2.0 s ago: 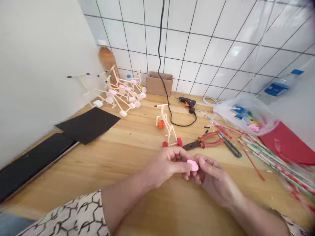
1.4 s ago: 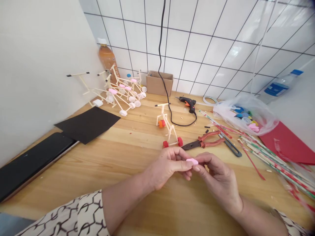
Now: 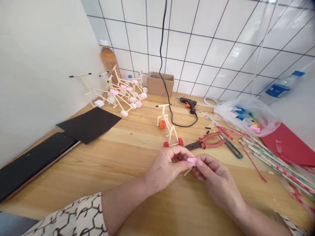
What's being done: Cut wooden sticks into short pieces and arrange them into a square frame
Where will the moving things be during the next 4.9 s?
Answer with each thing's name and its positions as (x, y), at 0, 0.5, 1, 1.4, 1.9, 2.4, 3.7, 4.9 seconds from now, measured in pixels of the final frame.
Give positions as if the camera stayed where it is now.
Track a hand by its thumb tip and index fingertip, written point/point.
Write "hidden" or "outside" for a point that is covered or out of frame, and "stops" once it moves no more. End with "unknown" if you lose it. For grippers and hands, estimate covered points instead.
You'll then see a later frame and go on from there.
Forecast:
pink clay seat on a short stick: (192, 161) (193, 166) (194, 166) (194, 167) (194, 169) (194, 167) (197, 163) (194, 169)
left hand: (199, 163)/(196, 162) (199, 168)/(200, 170) (197, 170)/(198, 169) (198, 172)/(199, 170) (199, 173)/(201, 170) (199, 172)/(199, 169) (199, 169)/(201, 159) (198, 173)/(200, 170)
right hand: (196, 160)/(194, 167) (194, 165)/(195, 173) (193, 165)/(192, 172) (194, 166)/(193, 174) (194, 165)/(197, 174) (194, 168)/(194, 174) (198, 162)/(196, 169) (194, 167)/(195, 174)

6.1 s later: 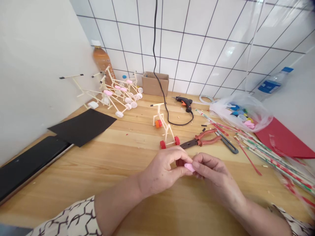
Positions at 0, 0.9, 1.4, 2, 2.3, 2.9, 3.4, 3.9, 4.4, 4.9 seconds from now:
pink clay seat on a short stick: (190, 167) (188, 166) (190, 166) (191, 169) (191, 171) (190, 168) (190, 168) (190, 171) (191, 174) (190, 169)
left hand: (192, 171)/(192, 168) (192, 169)/(191, 169) (195, 173)/(195, 166) (196, 181)/(197, 169) (196, 182)/(196, 170) (196, 176)/(195, 168) (196, 179)/(197, 168) (197, 182)/(195, 167) (197, 185)/(193, 174) (198, 178)/(191, 169)
right hand: (192, 162)/(195, 172) (193, 169)/(190, 167) (196, 171)/(194, 166) (199, 167)/(197, 170) (196, 166)/(195, 172) (197, 168)/(192, 172) (198, 166)/(194, 172) (195, 167)/(193, 172) (197, 169)/(196, 177) (196, 171)/(193, 176)

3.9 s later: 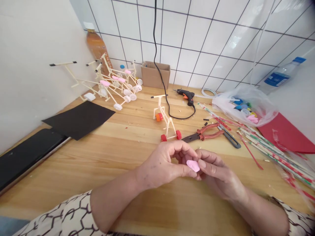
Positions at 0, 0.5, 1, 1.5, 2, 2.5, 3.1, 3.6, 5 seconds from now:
left hand: (200, 176)/(199, 161) (201, 180)/(196, 169) (202, 173)/(195, 164) (201, 175)/(198, 165) (202, 181)/(199, 170) (205, 176)/(197, 166) (205, 174)/(196, 165) (197, 167)/(195, 166) (194, 166)/(193, 167)
right hand: (199, 161)/(196, 167) (201, 164)/(199, 171) (200, 166)/(196, 170) (203, 163)/(197, 170) (202, 162)/(199, 171) (199, 165)/(196, 173) (204, 164)/(195, 171) (191, 162)/(191, 167) (190, 164)/(190, 167)

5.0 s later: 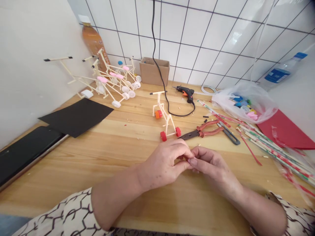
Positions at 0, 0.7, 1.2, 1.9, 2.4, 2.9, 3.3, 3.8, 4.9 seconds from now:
pink clay seat on a short stick: (190, 159) (193, 158) (191, 158) (191, 151) (193, 154) (192, 160) stops
left hand: (194, 163)/(193, 163) (196, 162)/(195, 160) (196, 164)/(197, 160) (196, 152)/(196, 151) (197, 156)/(197, 154) (194, 162)/(199, 162) (196, 162)/(196, 161) (196, 159)/(197, 159) (197, 161)/(200, 161)
right hand: (190, 161)/(190, 164) (195, 154)/(193, 163) (192, 157)/(194, 165) (195, 158)/(191, 156) (195, 158)/(193, 160) (192, 159)/(196, 166) (193, 159)/(194, 165) (194, 153)/(193, 163) (197, 157)/(196, 166)

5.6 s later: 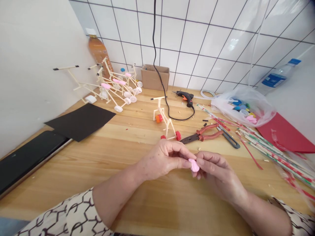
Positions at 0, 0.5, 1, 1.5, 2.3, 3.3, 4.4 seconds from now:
pink clay seat on a short stick: (194, 165) (192, 164) (193, 164) (192, 164) (192, 159) (194, 166) (194, 159)

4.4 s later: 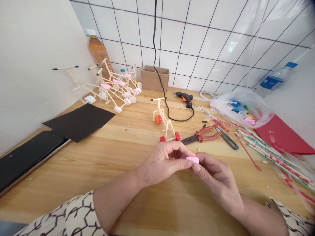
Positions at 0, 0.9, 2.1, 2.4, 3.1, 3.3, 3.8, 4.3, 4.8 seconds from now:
pink clay seat on a short stick: (193, 160) (193, 164) (190, 166) (191, 167) (191, 164) (190, 166) (190, 167) (191, 165) (191, 163)
left hand: (198, 163)/(197, 161) (196, 165)/(200, 163) (197, 171)/(197, 168) (198, 174)/(196, 169) (196, 169)/(196, 165) (197, 172)/(195, 168) (198, 171)/(195, 169) (196, 172)/(197, 167) (196, 173)/(197, 164)
right hand: (194, 165)/(191, 169) (197, 158)/(195, 171) (189, 164)/(190, 170) (190, 164)/(191, 171) (191, 160)/(190, 169) (190, 165)/(191, 172) (190, 166)/(191, 173) (197, 157)/(194, 171) (191, 161)/(194, 170)

